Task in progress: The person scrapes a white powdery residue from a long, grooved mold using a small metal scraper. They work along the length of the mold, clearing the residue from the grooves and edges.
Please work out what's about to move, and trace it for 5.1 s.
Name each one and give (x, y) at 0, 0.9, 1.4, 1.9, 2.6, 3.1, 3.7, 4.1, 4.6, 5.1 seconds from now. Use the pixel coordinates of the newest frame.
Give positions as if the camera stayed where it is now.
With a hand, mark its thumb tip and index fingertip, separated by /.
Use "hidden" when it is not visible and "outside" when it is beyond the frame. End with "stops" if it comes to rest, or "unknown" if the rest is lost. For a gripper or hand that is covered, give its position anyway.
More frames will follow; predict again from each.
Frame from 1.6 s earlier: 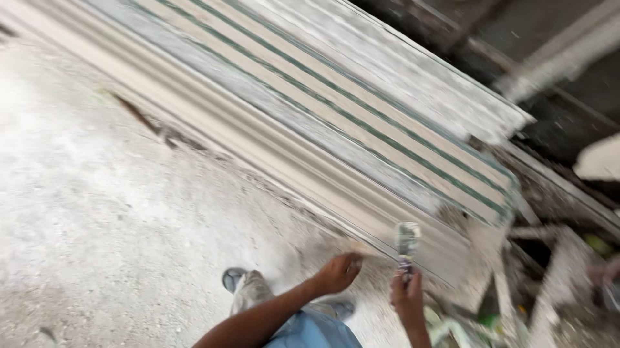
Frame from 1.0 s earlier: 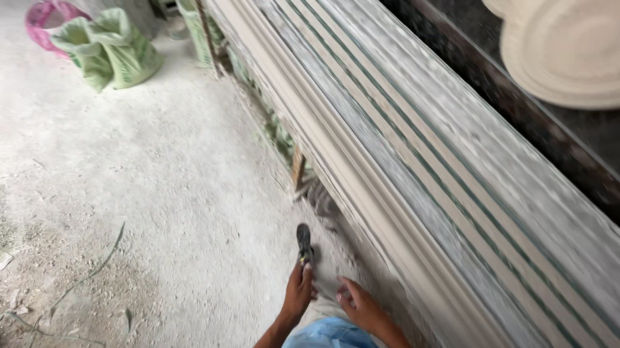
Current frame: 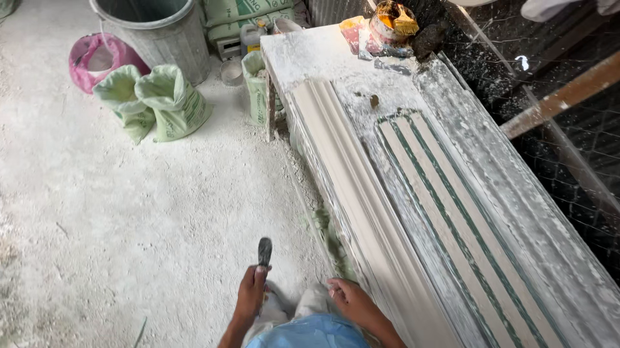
small metal scraper: (264, 256) (283, 88) (291, 84) (302, 87) (299, 84) (298, 81) (295, 80) (298, 81) (300, 79) (295, 84)
left hand: (260, 269)/(269, 271) (277, 95)/(277, 88) (280, 90)/(280, 90) (295, 92)/(296, 93) (287, 88)/(288, 88) (286, 85)/(290, 84) stops
right hand: (332, 294)/(330, 284) (328, 98)/(329, 90) (293, 87)/(319, 75) (296, 87)/(319, 76) (301, 85)/(320, 74) (298, 81)/(318, 70) (310, 74)/(305, 80) (310, 75)/(303, 79) (311, 74)/(303, 71) (302, 69)/(305, 65)

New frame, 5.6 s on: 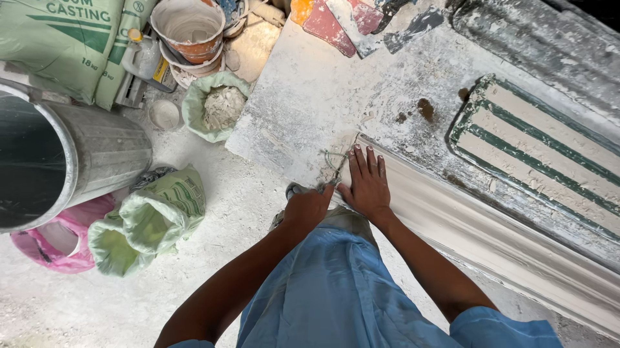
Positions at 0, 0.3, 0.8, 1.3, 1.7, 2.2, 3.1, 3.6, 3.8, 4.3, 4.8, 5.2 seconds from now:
small metal scraper: (333, 182) (334, 179) (333, 179) (335, 177) (332, 176) (336, 171) (336, 173) (332, 171) (321, 191) (322, 212) (335, 215) (337, 217)
left hand: (323, 197)/(324, 191) (324, 197)/(326, 189) (325, 193)/(323, 185) (329, 193)/(328, 188) (321, 192)/(322, 181) (326, 188)/(326, 182) (329, 190)/(328, 186) (324, 189)/(321, 179) (320, 200)/(313, 181) (321, 225)/(314, 215) (335, 228)/(327, 222) (338, 230)/(327, 220)
right hand: (339, 185)/(353, 151) (337, 184)/(350, 151) (337, 180)/(355, 148) (339, 180)/(353, 151) (336, 179)/(354, 148) (340, 178)/(355, 148) (340, 179)/(355, 149) (338, 178)/(354, 149) (339, 185)/(350, 158) (367, 178)/(368, 176) (380, 168)/(374, 174) (365, 172)/(360, 163)

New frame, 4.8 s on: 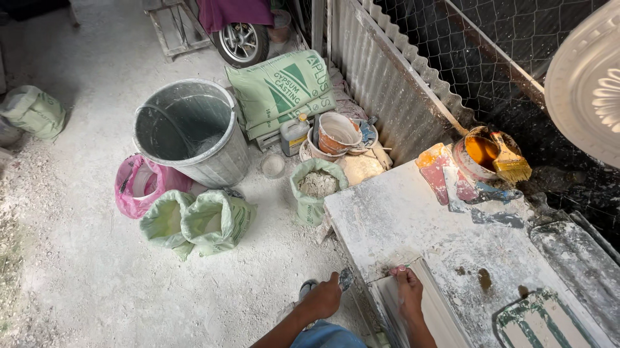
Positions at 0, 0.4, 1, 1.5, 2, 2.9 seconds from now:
right hand: (401, 263)/(393, 266) (386, 259)/(385, 252) (395, 253)/(387, 261) (393, 260)/(388, 264) (388, 260)/(383, 269) (399, 271)/(394, 275)

